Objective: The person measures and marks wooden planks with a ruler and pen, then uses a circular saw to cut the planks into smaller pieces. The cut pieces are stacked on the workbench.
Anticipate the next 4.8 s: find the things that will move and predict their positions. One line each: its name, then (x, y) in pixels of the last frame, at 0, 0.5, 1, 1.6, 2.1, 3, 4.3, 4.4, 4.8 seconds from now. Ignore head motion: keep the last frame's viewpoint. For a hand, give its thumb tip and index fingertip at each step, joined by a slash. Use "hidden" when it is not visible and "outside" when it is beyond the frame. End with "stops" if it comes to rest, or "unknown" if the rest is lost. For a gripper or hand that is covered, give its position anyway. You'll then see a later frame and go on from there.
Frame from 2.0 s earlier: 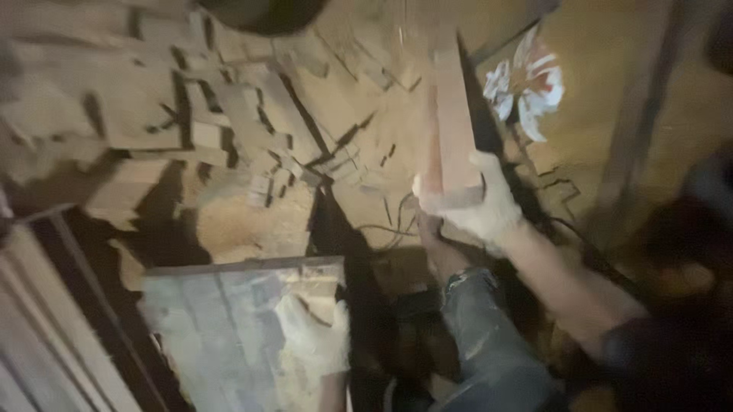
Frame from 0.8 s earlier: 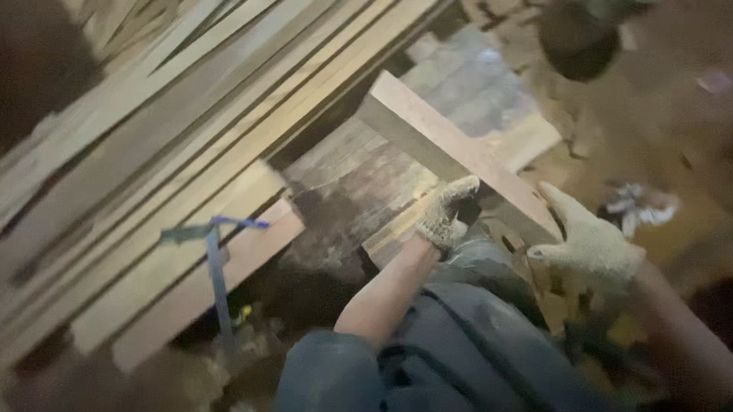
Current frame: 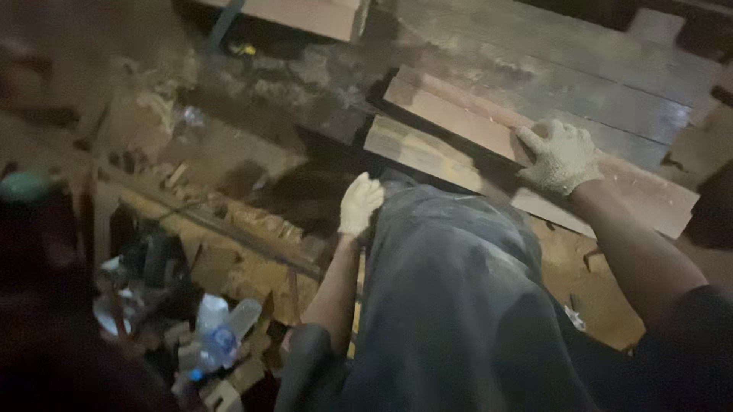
reddish wooden plank: (536, 149) (520, 147) (498, 159) stops
yellowish wooden plank: (472, 177) (472, 177) (472, 177) (447, 215) (452, 212) (491, 200) (497, 178) stops
metal try square: (227, 17) (227, 17) (227, 17) (227, 17) (227, 17) (227, 17) (227, 17) (227, 17) outside
blue pen: (263, 99) (263, 99) (263, 99) (263, 99) (263, 99) (263, 99) (263, 99) (263, 99) outside
left hand: (370, 187)/(369, 181) (380, 253)/(371, 248) (368, 236)/(358, 228) (374, 190)/(374, 184) (372, 189)/(372, 184) (362, 165)/(351, 157) (342, 160)/(342, 152) (319, 141)/(317, 133) (199, 27)/(199, 11)
right hand: (517, 180)/(518, 135) (499, 172)/(503, 138) (575, 211)/(581, 207) (638, 206)/(631, 194) (629, 209)/(623, 196) (617, 219)/(621, 211) (494, 58)/(492, 70) (422, 18)/(425, 11) outside

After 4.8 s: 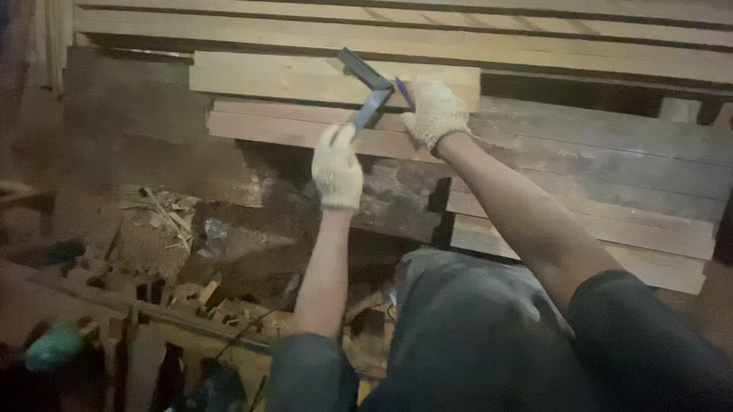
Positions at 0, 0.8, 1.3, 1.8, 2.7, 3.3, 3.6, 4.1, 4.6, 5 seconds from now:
metal try square: (372, 103) (405, 154) (533, 179) outside outside outside outside outside outside outside
blue pen: (404, 94) (663, 302) (578, 328) (585, 314) (613, 316) (614, 320) (610, 319) (619, 316) (616, 309) (609, 304)
left hand: (348, 142)/(350, 128) (366, 108)/(370, 99) (362, 192)/(358, 172) (583, 361)/(593, 311) (660, 349)/(692, 320) (667, 343)/(697, 327) (667, 341)/(699, 326) (667, 340)/(701, 326) (684, 341)/(709, 319) (699, 303)/(711, 268)
right hand: (412, 113)/(420, 95) (673, 292)/(668, 297) (599, 342)/(595, 345) (614, 358)/(607, 347) (660, 334)/(663, 329) (672, 337)/(674, 328) (671, 337)/(677, 324) (680, 333)/(684, 323) (671, 327)/(673, 324) (659, 321)/(664, 326)

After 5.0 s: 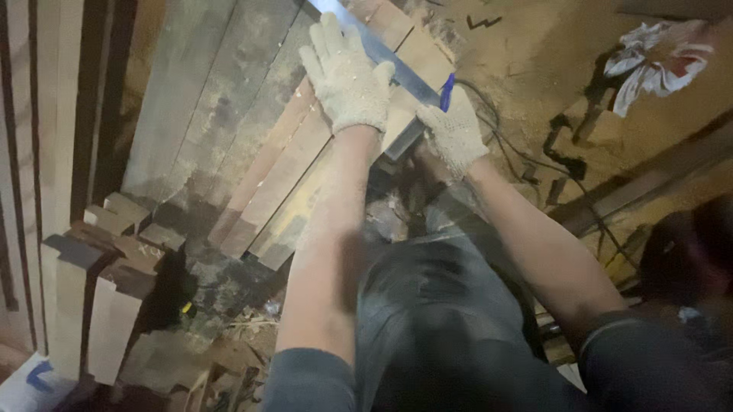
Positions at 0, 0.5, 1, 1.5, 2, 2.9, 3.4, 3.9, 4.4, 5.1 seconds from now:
metal try square: (389, 63) (403, 78) (383, 52) (384, 57) (379, 43) (391, 63) (386, 77) (387, 73) (389, 74) (385, 62)
blue pen: (447, 93) (459, 89) (426, 41) (435, 77) (429, 71) (459, 105) (449, 108) (454, 103) (454, 106) (448, 96)
left hand: (390, 70)/(348, 30) (386, 62)/(341, 24) (366, 47)/(338, 12) (362, 45)/(342, 18) (372, 49)/(349, 29) (415, 139)/(404, 88) (407, 148)/(409, 106) (410, 145)/(411, 104) (409, 144)/(409, 101) (392, 64)/(340, 14)
right hand: (418, 109)/(434, 102) (441, 97)/(452, 94) (403, 38)/(398, 30) (408, 70)/(410, 69) (398, 71)/(401, 64) (427, 116)/(439, 108) (422, 119)/(429, 113) (426, 117)/(432, 110) (421, 118)/(430, 110) (419, 111)/(432, 107)

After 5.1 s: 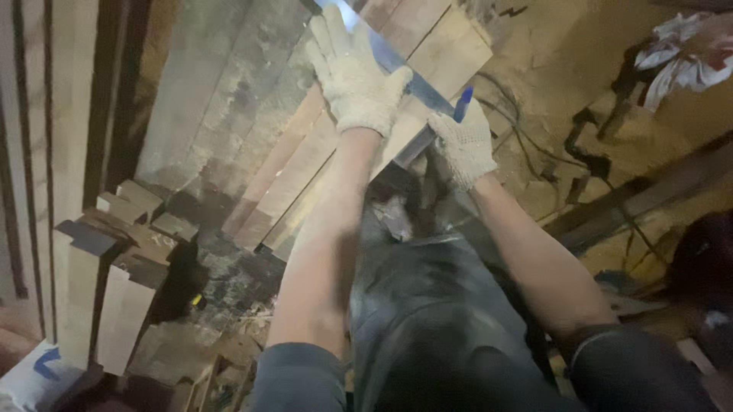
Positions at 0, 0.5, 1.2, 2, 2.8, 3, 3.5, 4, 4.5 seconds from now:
metal try square: (401, 69) (389, 60) (372, 48) (367, 54) (388, 54) (495, 26) (251, 227) (221, 273) (242, 232)
blue pen: (463, 103) (469, 100) (421, 57) (433, 92) (473, 88) (553, 93) (326, 237) (183, 237) (181, 212)
left hand: (409, 72)/(358, 21) (404, 72)/(354, 21) (377, 62)/(345, 22) (392, 74)/(341, 35) (381, 100)/(324, 73) (354, 220)/(314, 206) (329, 287)/(282, 260) (237, 297)/(229, 280) (273, 253)/(288, 250)
right hand: (432, 118)/(446, 113) (446, 104)/(455, 104) (396, 59)/(394, 51) (410, 89)/(410, 84) (445, 101)/(453, 93) (509, 106)/(519, 102) (320, 253)/(324, 244) (189, 246)/(196, 243) (202, 227)/(206, 220)

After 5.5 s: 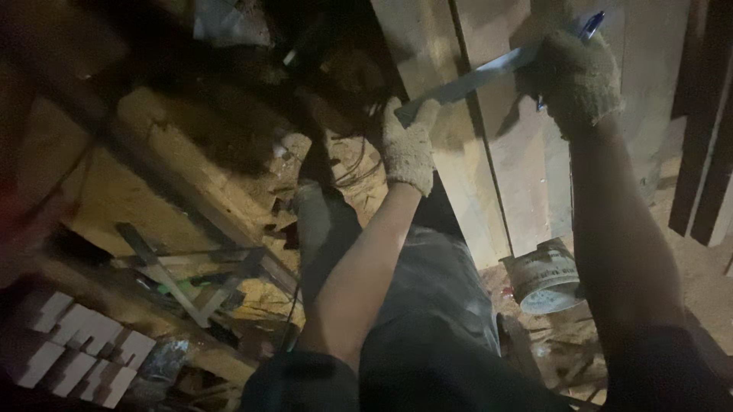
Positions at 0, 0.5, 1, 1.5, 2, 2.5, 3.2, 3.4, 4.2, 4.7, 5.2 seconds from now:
metal try square: (467, 84) (454, 85) (459, 77) (455, 79) (451, 77) (454, 81) (438, 77) (445, 76) (451, 84) (451, 84) (467, 70)
blue pen: (586, 32) (568, 38) (601, 72) (533, 43) (557, 35) (607, 31) (548, 39) (548, 38) (552, 49) (573, 38) (614, 58)
left hand: (434, 100)/(397, 96) (420, 106)/(384, 101) (417, 99)/(381, 94) (420, 100)/(381, 94) (406, 103)/(383, 97) (413, 99)/(377, 95) (391, 92)/(393, 85) (414, 97)/(393, 98) (415, 102)/(386, 103) (416, 103)/(395, 105) (426, 96)/(387, 90)
right hand: (530, 56)/(526, 51) (510, 61)/(512, 65) (560, 59)/(559, 77) (506, 77)/(500, 54) (561, 67)/(544, 42) (555, 78)/(546, 46) (519, 62)/(519, 52) (511, 68)/(514, 50) (541, 64)/(541, 51) (557, 51)/(559, 45) (544, 77)/(550, 64)

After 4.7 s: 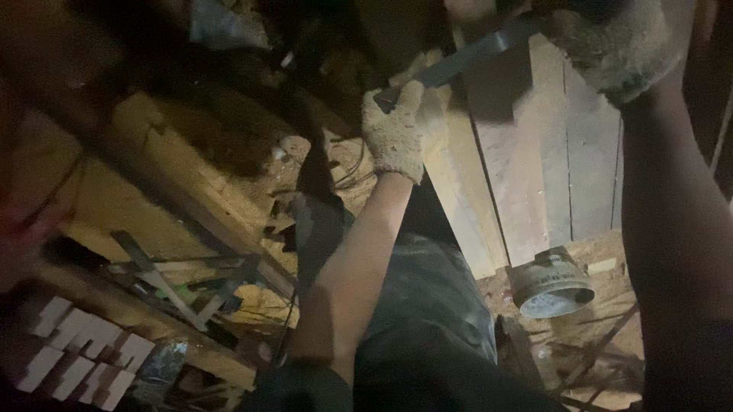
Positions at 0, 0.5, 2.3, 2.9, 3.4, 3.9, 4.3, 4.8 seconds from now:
metal try square: (456, 64) (473, 49) outside (603, 6) hidden hidden hidden outside
blue pen: (590, 7) (640, 25) outside outside hidden hidden hidden hidden
left hand: (419, 86)/(397, 90) (430, 79)/(389, 74) outside outside outside outside outside outside
right hand: (572, 23)/(574, 16) (559, 51)/(566, 36) outside/(605, 2) outside unknown

